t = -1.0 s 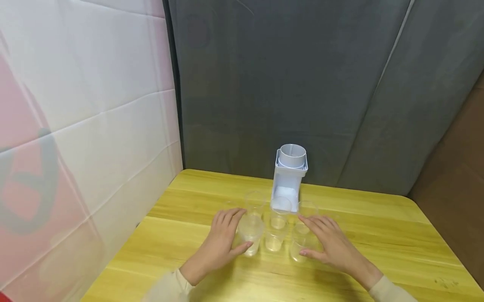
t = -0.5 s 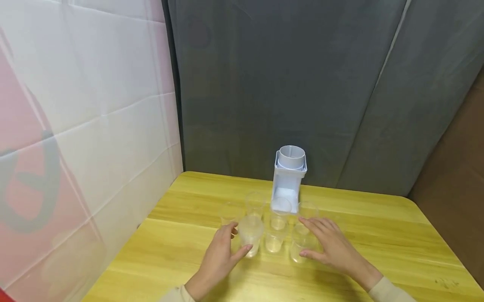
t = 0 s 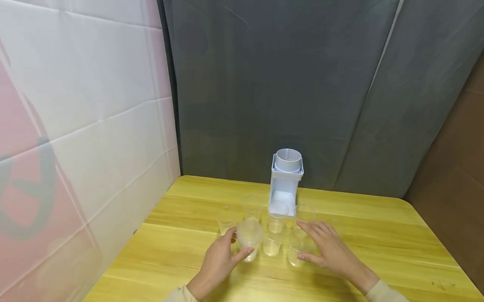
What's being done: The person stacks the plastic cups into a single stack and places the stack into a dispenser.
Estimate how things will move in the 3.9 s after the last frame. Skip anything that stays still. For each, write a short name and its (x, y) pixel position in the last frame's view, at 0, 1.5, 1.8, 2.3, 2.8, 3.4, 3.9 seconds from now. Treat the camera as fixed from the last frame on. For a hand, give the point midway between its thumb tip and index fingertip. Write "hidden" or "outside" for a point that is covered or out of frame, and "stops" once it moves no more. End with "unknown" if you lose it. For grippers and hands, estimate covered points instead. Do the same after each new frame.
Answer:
stack of clear plastic cups: (249, 238) (252, 250) (255, 252) (257, 252) (260, 254) (265, 257) (270, 261)
clear plastic cup: (299, 248) (299, 248) (300, 252) (301, 250) (301, 240) (301, 233) (300, 230)
left hand: (236, 237) (241, 245) (244, 246) (246, 246) (249, 248) (253, 250) (259, 256)
right hand: (287, 236) (289, 239) (290, 238) (290, 237) (292, 228) (292, 220) (290, 219)

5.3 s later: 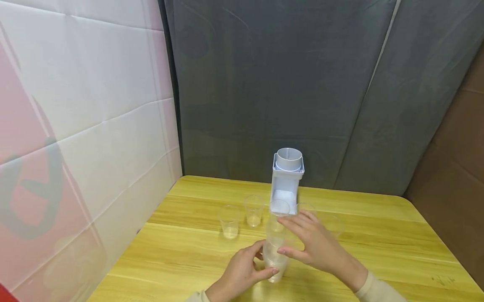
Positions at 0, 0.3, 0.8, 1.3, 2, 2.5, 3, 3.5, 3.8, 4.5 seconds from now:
clear plastic cup: (278, 238) (278, 245) (278, 251) (277, 251) hidden hidden hidden hidden hidden hidden
clear plastic cup: (330, 229) (330, 229) (330, 229) (330, 229) (330, 229) (330, 229) (330, 229) (328, 235) (328, 234) (320, 235)
right hand: (267, 234) (265, 242) (264, 248) (264, 248) (299, 222) (316, 221) (314, 221) (315, 221) (315, 221) (305, 225)

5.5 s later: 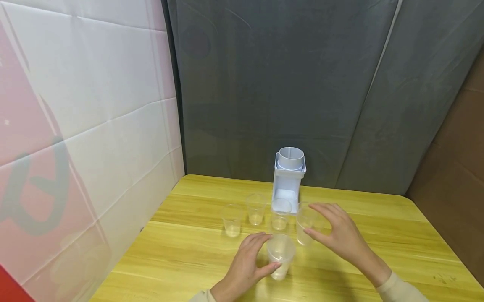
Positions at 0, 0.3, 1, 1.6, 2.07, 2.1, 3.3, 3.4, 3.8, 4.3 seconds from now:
stack of clear plastic cups: (281, 256) (281, 255) (283, 255) (282, 257) (284, 255) (284, 255) (298, 251) (298, 251) (285, 252) (260, 241)
clear plastic cup: (309, 226) (308, 224) (299, 224) (284, 236) (285, 248) (285, 248) hidden hidden hidden hidden
left hand: (266, 248) (267, 248) (269, 247) (268, 247) (270, 247) (271, 247) (282, 244) (282, 244) (270, 248) (245, 236)
right hand: (296, 217) (296, 215) (287, 216) (272, 231) (271, 240) (271, 240) (282, 237) (283, 238) (272, 241) (273, 227)

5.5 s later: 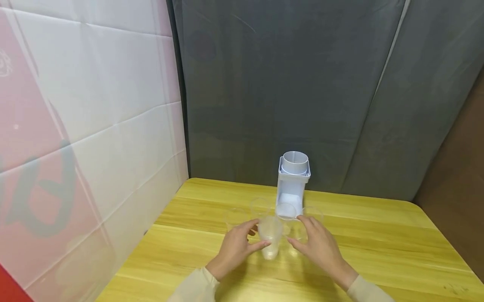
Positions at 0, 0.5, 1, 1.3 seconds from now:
clear plastic cup: (294, 235) (303, 233) (307, 223) (308, 209)
right hand: (282, 227) (290, 223) (295, 215) (297, 202)

